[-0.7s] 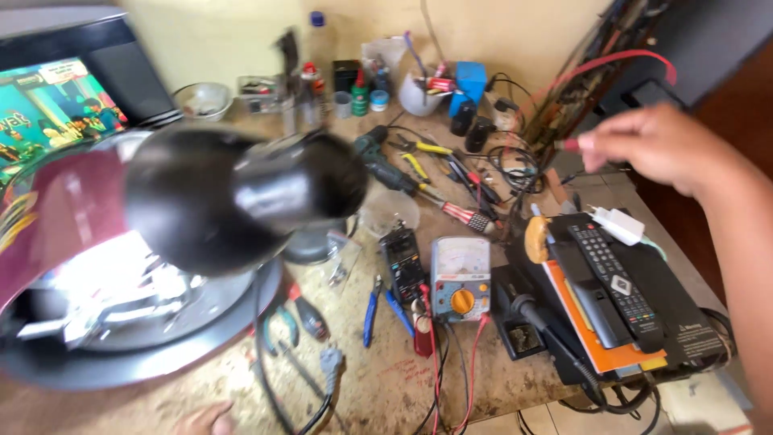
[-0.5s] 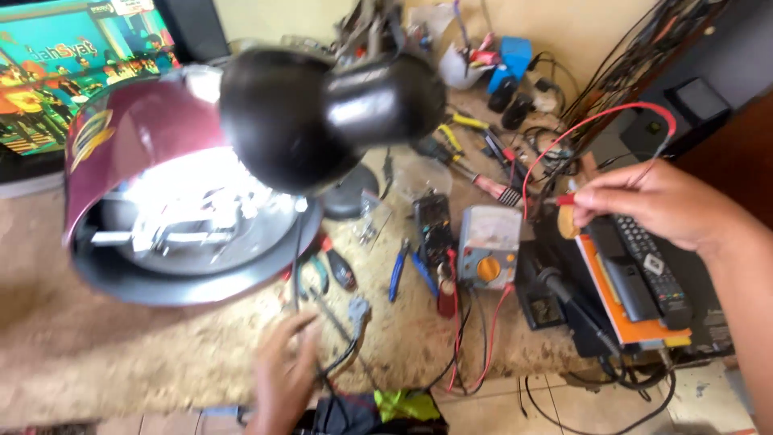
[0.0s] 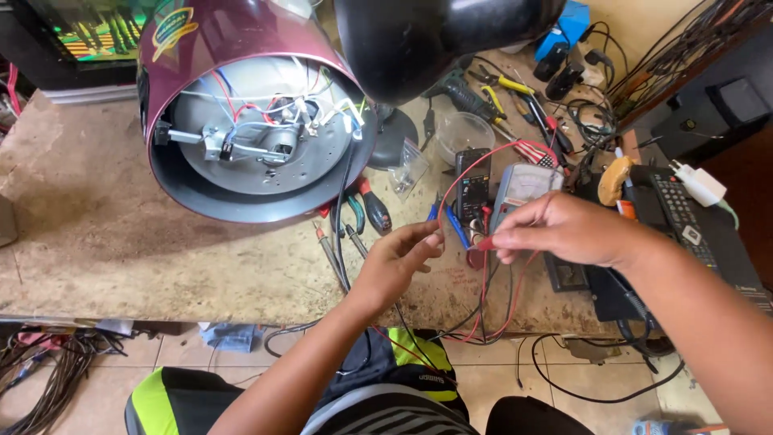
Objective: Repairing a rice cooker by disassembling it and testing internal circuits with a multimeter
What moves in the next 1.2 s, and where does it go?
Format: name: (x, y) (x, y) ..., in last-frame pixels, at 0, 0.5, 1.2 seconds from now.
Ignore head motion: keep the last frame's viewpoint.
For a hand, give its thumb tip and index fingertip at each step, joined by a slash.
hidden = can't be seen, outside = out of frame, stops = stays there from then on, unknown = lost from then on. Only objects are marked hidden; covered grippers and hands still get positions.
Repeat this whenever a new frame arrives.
red jumper wire with alligator clips: (501, 147) (467, 175) (407, 223)
left hand: (436, 240)/(438, 225) (411, 265)/(415, 252) (245, 108)/(221, 53)
right hand: (503, 241)/(492, 252) (481, 254)/(473, 260) (436, 242)/(427, 234)

